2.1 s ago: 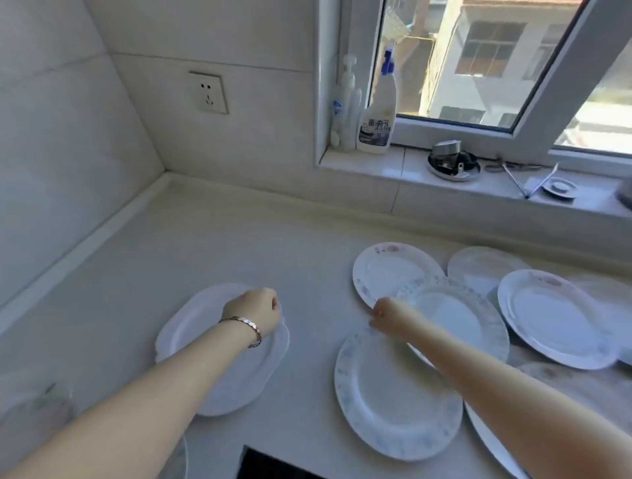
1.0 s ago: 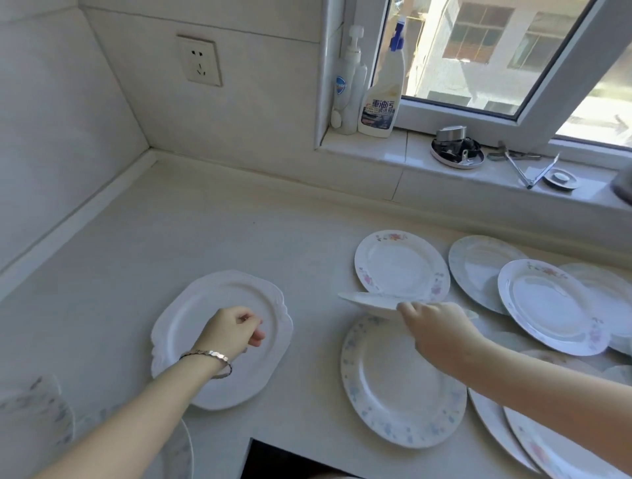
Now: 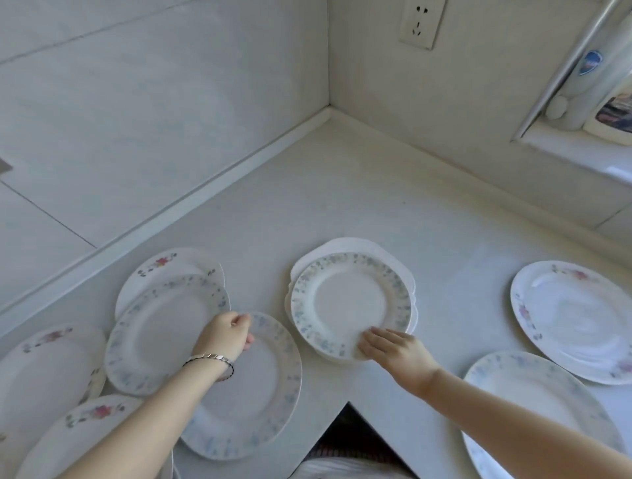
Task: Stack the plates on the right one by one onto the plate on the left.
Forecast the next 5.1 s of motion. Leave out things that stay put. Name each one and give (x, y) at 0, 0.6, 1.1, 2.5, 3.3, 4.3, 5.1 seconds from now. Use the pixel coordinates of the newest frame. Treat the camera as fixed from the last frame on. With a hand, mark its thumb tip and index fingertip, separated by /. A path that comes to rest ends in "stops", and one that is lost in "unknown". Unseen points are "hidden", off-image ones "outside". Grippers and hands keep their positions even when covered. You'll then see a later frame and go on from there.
white plate with blue floral rim: (166, 334) (166, 334) (166, 334) (358, 308) (353, 299) (352, 297) hidden
white plate with blue floral rim: (237, 387) (237, 387) (237, 387) (237, 387) (237, 387) (237, 387) (340, 299)
left hand: (244, 316)/(252, 330) (252, 329)/(259, 341) (243, 348)/(251, 355) (322, 342)/(321, 324) (318, 319)/(310, 340) (237, 319)/(219, 327) (278, 287)/(288, 309)
right hand: (372, 339)/(365, 351) (400, 321)/(413, 315) (394, 319)/(411, 318) (450, 342)/(449, 343) (448, 343)/(447, 346) (428, 347)/(426, 349) (456, 369)/(452, 371)

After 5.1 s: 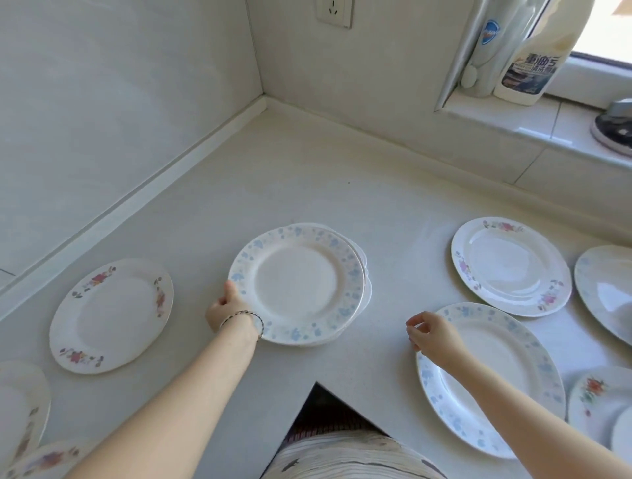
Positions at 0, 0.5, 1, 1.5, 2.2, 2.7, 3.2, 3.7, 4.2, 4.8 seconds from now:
white plate with blue floral rim: (491, 379) (491, 379) (491, 379) (491, 379) (482, 361) (375, 281) (318, 275) (306, 278) stops
white plate with pink flowers: (112, 315) (112, 315) (112, 315) (112, 315) (112, 315) (112, 315) (112, 315) (112, 315) (112, 315) (121, 302)
left hand: (228, 281)/(241, 302) (252, 287)/(253, 304) (266, 292)/(248, 306) (347, 291)/(348, 300) (303, 300)/(303, 311) (233, 326)/(234, 334) (205, 352)/(208, 356) (205, 353)/(210, 356) (172, 354)/(177, 353) (122, 333)/(120, 329)
right hand: (411, 329)/(407, 331) (419, 338)/(413, 338) (435, 344)/(429, 344) (524, 344)/(532, 336) (509, 310)/(529, 319) (427, 258)/(428, 270) (361, 267)/(364, 271) (351, 278)/(366, 276) (346, 286)/(367, 287) (355, 289)/(350, 290)

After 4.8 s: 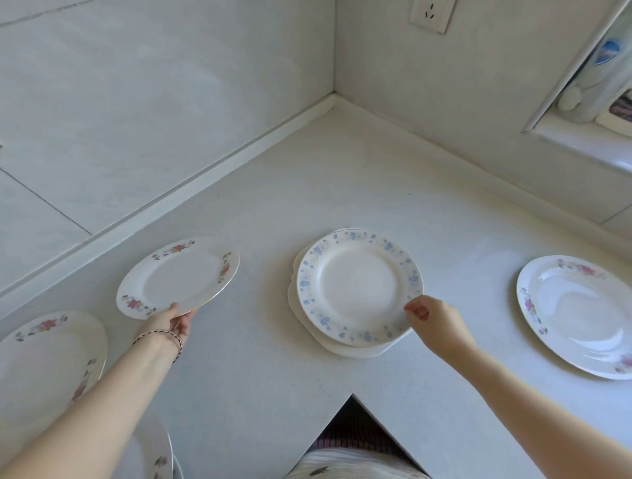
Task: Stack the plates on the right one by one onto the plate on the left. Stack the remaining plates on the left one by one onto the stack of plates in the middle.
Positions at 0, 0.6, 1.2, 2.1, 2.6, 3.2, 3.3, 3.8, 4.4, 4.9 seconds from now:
white plate with pink flowers: (178, 277) (354, 286) (354, 286) (365, 280) (365, 280) (365, 280) (365, 280) (365, 280) hidden hidden
white plate with pink flowers: (138, 454) (138, 454) (138, 454) (138, 454) outside (79, 459) (147, 406) (350, 294) (349, 294) (358, 283)
left hand: (177, 307)/(178, 304) (325, 312)/(325, 307) (323, 317)/(317, 328) (70, 456)/(76, 461) (27, 470)/outside (11, 423)/outside (64, 388)/(41, 432) (287, 288)/(282, 310) (304, 290)/(289, 300) (316, 294)/(300, 313)
right hand: (410, 309)/(403, 308) (468, 330)/(464, 329) (460, 330)/(453, 329) (222, 351)/(223, 356) (195, 386)/(198, 389) (258, 343)/(258, 343) (295, 323)/(292, 323) (446, 304)/(437, 304) (443, 306)/(436, 306) (427, 297)/(419, 293)

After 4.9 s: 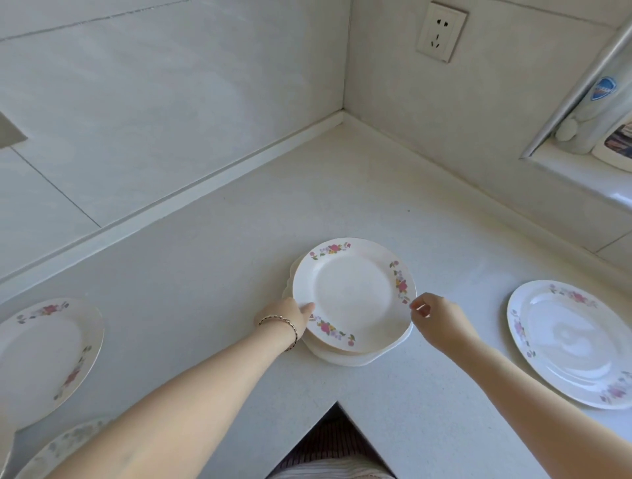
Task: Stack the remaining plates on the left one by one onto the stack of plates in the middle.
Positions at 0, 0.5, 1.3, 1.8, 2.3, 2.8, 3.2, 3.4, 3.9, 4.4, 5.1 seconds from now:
white plate with pink flowers: (354, 294) (394, 278) (394, 278) (394, 278) (394, 278) hidden hidden hidden hidden hidden hidden
white plate with pink flowers: outside outside outside (141, 328) (331, 296) (348, 289) (352, 290) (350, 291) (350, 291) (350, 291) hidden
white plate with blue-green floral rim: (61, 452) (61, 452) (61, 452) (61, 452) (61, 452) (61, 452) (61, 452) (61, 452) (61, 452) outside (307, 290)
left hand: (308, 299)/(292, 317) (106, 425)/(106, 427) outside (87, 393)/(72, 387) (289, 319)/(285, 312) (308, 308)/(295, 312) (310, 299)/(293, 321) (261, 308)/(254, 329) outside outside (186, 380)/(186, 390)
right hand: (416, 309)/(409, 306) (225, 352)/(222, 361) (155, 386)/(151, 395) (293, 310)/(289, 314) (420, 297)/(415, 299) (424, 296)/(427, 290) (418, 297)/(417, 291) (392, 288)/(387, 281) (180, 384)/(184, 383) (141, 434)/(148, 436) (371, 292)/(371, 292)

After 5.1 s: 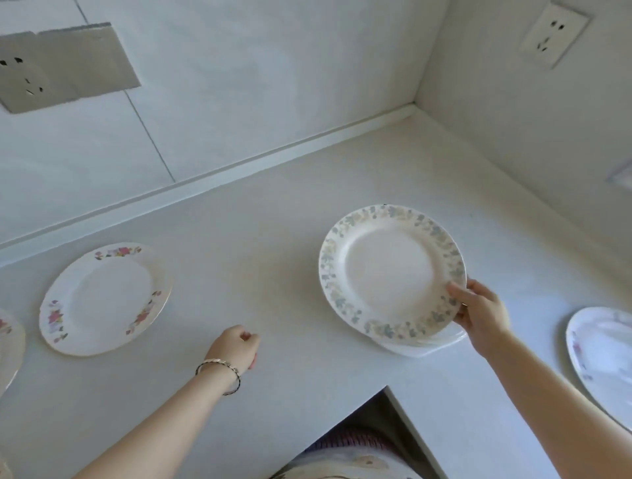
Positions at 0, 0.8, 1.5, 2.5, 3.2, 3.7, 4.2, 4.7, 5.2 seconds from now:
white plate with blue-green floral rim: (392, 274) (421, 282) (420, 278) (420, 278) (420, 278) (420, 278) (420, 278) (420, 278) hidden
white plate with pink flowers: (105, 298) (105, 298) (105, 298) (105, 298) (115, 293) (234, 278) (425, 268) (423, 284) (408, 290)
left hand: (251, 339)/(253, 348) (276, 322)/(280, 328) (268, 323)/(272, 330) (147, 363)/(149, 373) outside (136, 355)/(138, 366) (289, 297)/(290, 304) (302, 280)/(304, 288) (294, 291)/(297, 298)
right hand: (446, 287)/(448, 287) (479, 298)/(477, 297) (405, 232)/(414, 206) (248, 299)/(250, 294) (125, 317)/(136, 316) (278, 285)/(270, 276) (483, 288)/(478, 277) (484, 288)/(487, 290) (469, 294)/(478, 298)

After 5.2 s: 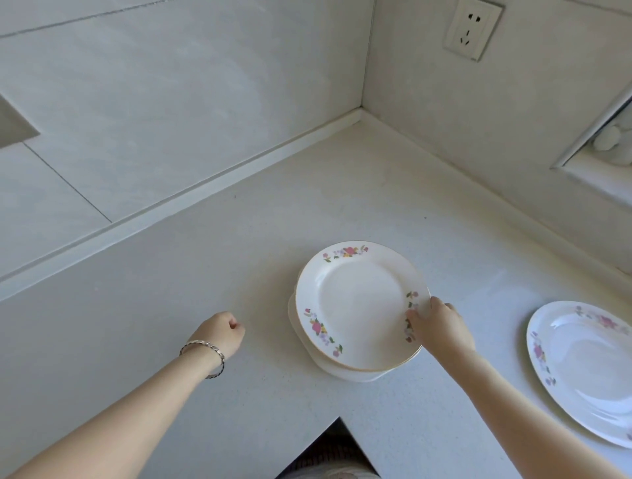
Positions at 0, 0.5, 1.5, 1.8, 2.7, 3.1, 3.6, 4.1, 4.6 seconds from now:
white plate with pink flowers: (363, 305) (371, 289) (371, 289) (371, 289) hidden hidden hidden hidden hidden
white plate with pink flowers: outside outside outside outside (376, 297) (375, 303) (369, 302) (366, 289) (366, 289)
left hand: (233, 326)/(235, 334) (155, 362)/(158, 370) outside outside (212, 351)/(212, 363) (200, 341)/(201, 352) (193, 347)/(195, 357) (183, 364)/(186, 374) outside
right hand: (413, 309)/(426, 311) (267, 324)/(262, 321) outside (46, 464)/(37, 456) (435, 300)/(429, 286) (435, 308)/(429, 314) (403, 307)/(436, 295) (332, 306)/(322, 297) (66, 424)/(73, 415)

